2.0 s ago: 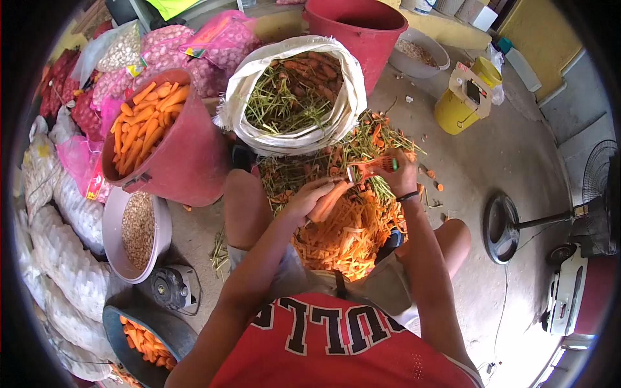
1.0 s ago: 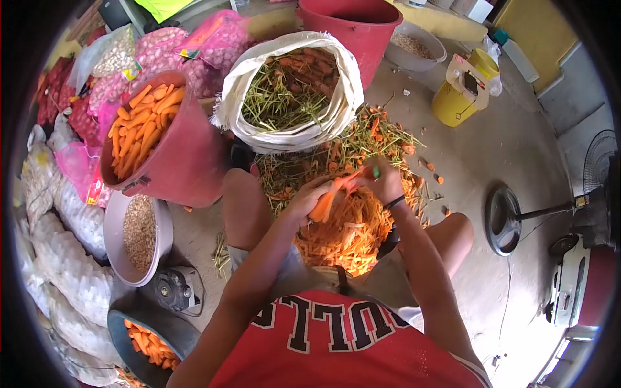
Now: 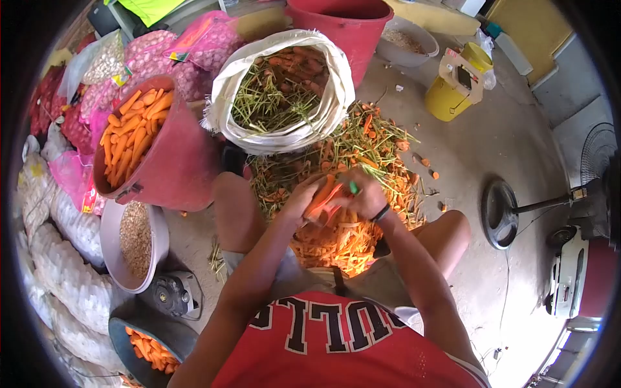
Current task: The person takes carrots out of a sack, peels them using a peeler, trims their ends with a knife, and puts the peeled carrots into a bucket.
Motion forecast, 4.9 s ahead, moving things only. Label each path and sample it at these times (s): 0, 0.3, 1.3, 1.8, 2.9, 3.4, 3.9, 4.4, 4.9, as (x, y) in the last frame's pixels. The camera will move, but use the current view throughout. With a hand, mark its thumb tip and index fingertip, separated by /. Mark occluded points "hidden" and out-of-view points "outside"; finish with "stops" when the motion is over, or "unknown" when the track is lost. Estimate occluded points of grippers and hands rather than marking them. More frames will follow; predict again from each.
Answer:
orange-red peeler: (335, 203) (337, 200) (347, 180) (347, 181) (337, 221) (334, 208) (341, 209) (350, 212) (349, 206)
green-handled knife: (353, 187) (356, 185) (372, 169) (364, 173) (341, 201) (335, 190) (343, 192) (354, 192) (360, 187)
carrot: (320, 198) (319, 196) (318, 199) (310, 183) (212, 101) hidden hidden hidden hidden
carrot: hidden hidden hidden hidden hidden (318, 82) (296, 90) (313, 180) (295, 170)
left hand: (322, 175)/(329, 172) (323, 176)/(332, 173) (322, 176)/(330, 174) (310, 166)/(317, 162) (201, 98)/(208, 93) (313, 77)/(316, 73) (299, 92)/(288, 94) (318, 179)/(313, 179) (293, 164)/(296, 157)
right hand: (334, 199)/(341, 176) (336, 199)/(344, 173) (348, 179)/(359, 161) (358, 172)/(361, 163) (342, 207)/(346, 203) (338, 195)/(336, 191) (346, 198)/(346, 193) (356, 198)/(357, 195) (355, 193)/(359, 187)

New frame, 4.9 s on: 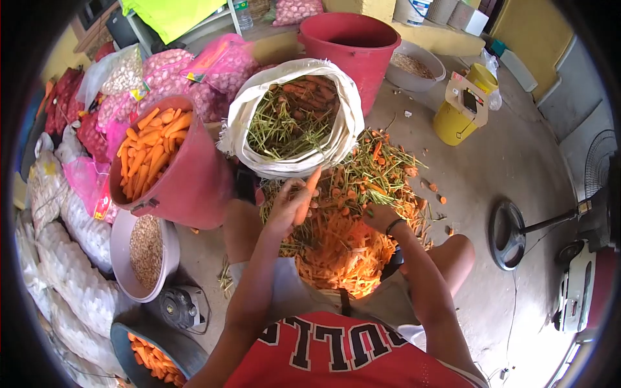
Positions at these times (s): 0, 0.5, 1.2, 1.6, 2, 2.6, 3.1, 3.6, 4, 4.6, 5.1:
orange-red peeler: (357, 231) (346, 230) (349, 208) (361, 198) (362, 200) (330, 234) (348, 213) (361, 198) (351, 210) (354, 202) (364, 195)
green-handled knife: (368, 212) (351, 212) (370, 197) (387, 186) (386, 187) (355, 217) (372, 198) (389, 188) (375, 198) (378, 190) (387, 184)
carrot: (307, 196) (332, 210) (331, 222) (328, 225) (328, 228) (324, 219) (324, 228) (326, 226) (325, 225) (324, 230) (328, 226)
left hand: (305, 190)/(308, 184) (337, 216)/(333, 207) (332, 207)/(339, 199) (332, 209)/(339, 200) (331, 211)/(337, 205) (325, 200)/(333, 193) (327, 207)/(337, 203) (328, 207)/(338, 205) (328, 205)/(337, 203) (328, 210)/(336, 207) (333, 205)/(341, 201)
right hand: (363, 219)/(368, 213) (348, 215)/(351, 208) (351, 212)/(359, 188) (366, 195)/(379, 177) (364, 196)/(377, 177) (337, 228)/(343, 206) (352, 211)/(361, 190) (362, 199)/(374, 181) (353, 209)/(364, 188) (355, 201)/(370, 184) (368, 191)/(382, 178)

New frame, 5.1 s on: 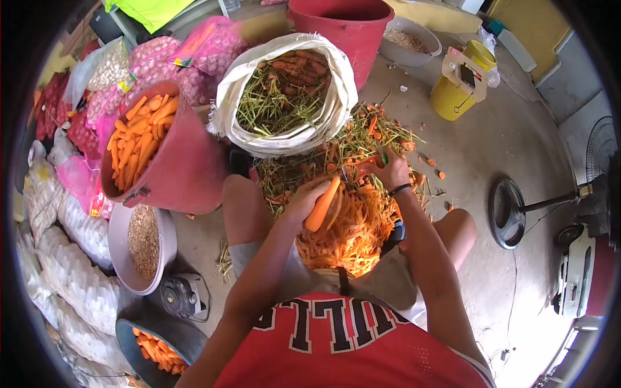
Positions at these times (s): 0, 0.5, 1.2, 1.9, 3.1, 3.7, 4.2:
orange-red peeler: (360, 170) (344, 204) (351, 216) (340, 211) (337, 174) (341, 207) (351, 195)
green-handled knife: (383, 157) (349, 187) (364, 187) (343, 196) (352, 164) (351, 189) (361, 185)
carrot: (322, 203) (326, 203) (330, 192) hidden hidden hidden hidden
short thick carrot: hidden hidden hidden hidden (313, 133) (332, 180) (321, 189)
left hand: (327, 180)/(335, 176) (332, 189)/(333, 185) (336, 192)/(331, 185) (292, 69)/(291, 69) (302, 125)/(306, 122) (340, 189)/(331, 178) (322, 174)/(324, 172)
right hand: (364, 165)/(377, 151) (344, 191)/(343, 180) (356, 203)/(358, 197) (346, 198)/(344, 197) (349, 165)/(348, 156) (347, 195)/(349, 181) (347, 201)/(353, 182)

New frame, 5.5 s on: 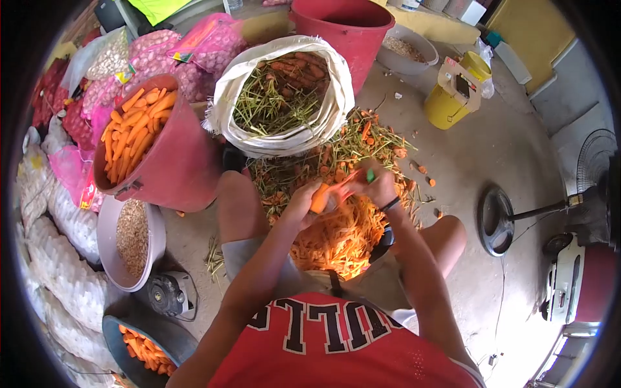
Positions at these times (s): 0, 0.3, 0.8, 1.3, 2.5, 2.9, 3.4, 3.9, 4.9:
green-handled knife: (370, 176) (377, 169) (366, 176) (368, 176) (373, 169) (373, 170) (373, 174) (363, 181) (340, 184)
left hand: (321, 181)/(331, 186) (322, 181)/(331, 185) (320, 183)/(330, 190) (316, 181)/(328, 186) (318, 185)/(330, 196) (319, 183)/(332, 189) (324, 189)/(325, 192) (317, 177)/(327, 177) (331, 197)/(332, 182)
right hand: (348, 187)/(357, 164) (353, 180)/(364, 160) (345, 188)/(353, 166) (344, 187)/(354, 167) (351, 182)/(362, 162) (348, 184)/(360, 162) (358, 181)/(367, 171) (350, 186)/(355, 181) (334, 193)/(334, 191)

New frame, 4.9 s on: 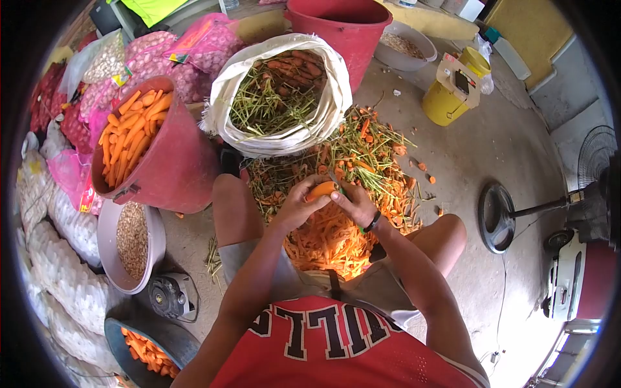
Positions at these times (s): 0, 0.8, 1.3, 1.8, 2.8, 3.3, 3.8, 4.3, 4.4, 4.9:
orange-red peeler: hidden (216, 135) (333, 154) (336, 154) (344, 169) (329, 204) (321, 211) (333, 201) (352, 176) (336, 195)
green-handled knife: (338, 184) (352, 177) (357, 150) (346, 147) (352, 155) (340, 184) (344, 192) (351, 187) (379, 164) (361, 183)
short thick carrot: (321, 191) (160, 117) hidden hidden hidden hidden hidden hidden hidden hidden
tapered carrot: hidden hidden hidden hidden (303, 95) (320, 182) (315, 195) (320, 202) (320, 206) (316, 202)
left hand: (329, 198)/(330, 183) (168, 119)/(178, 111) (298, 126)/(316, 118) (319, 73)/(315, 78) (305, 90)/(307, 89) (328, 182)/(327, 184) (314, 179)/(321, 169) (323, 186)/(332, 178) (322, 188)/(330, 180) (323, 182)/(332, 176)
right hand: (331, 194)/(332, 191) (356, 195)/(355, 167) (347, 156)/(343, 151) (351, 152)/(345, 139) (355, 161)/(352, 148) (336, 187)/(339, 180) (324, 207)/(334, 178) (336, 192)/(351, 169) (354, 172)/(372, 154) (337, 191)/(353, 169)

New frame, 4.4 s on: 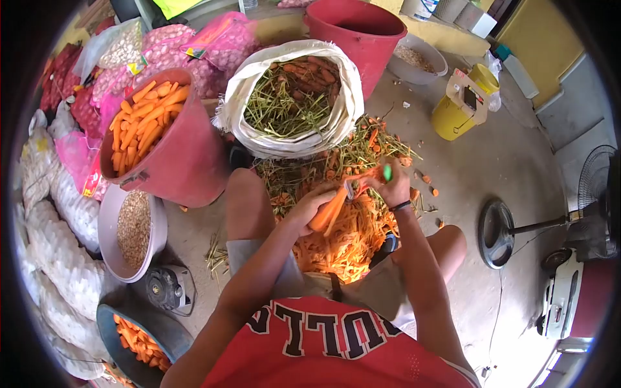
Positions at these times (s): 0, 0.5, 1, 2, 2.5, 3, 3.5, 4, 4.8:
orange-red peeler: (361, 181) (345, 198) (353, 194) (346, 203) (358, 186) (340, 207) (335, 197) (330, 223) (331, 222)
green-handled knife: (387, 172) (369, 188) (375, 183) (368, 189) (384, 179) (359, 195) (352, 195) (336, 196) (343, 201)
tapered carrot: (328, 209) (325, 204) (325, 211) (325, 212) (325, 209) (325, 210) (317, 196) (318, 193) (327, 191)
left hand: (332, 191)/(339, 184) (333, 185)/(342, 180) (333, 193)/(343, 192) (330, 191)/(341, 195) (330, 189)/(340, 188) (330, 189)/(341, 189) (315, 174)/(324, 169) (304, 175)/(314, 176) (308, 177)/(316, 178)
right hand: (362, 178)/(381, 161) (346, 195)/(362, 174) (353, 188)/(370, 170) (345, 198)/(362, 177) (361, 179)/(379, 167) (340, 202)/(355, 182) (344, 195)/(356, 191) (320, 217)/(339, 179) (330, 205)/(341, 195)

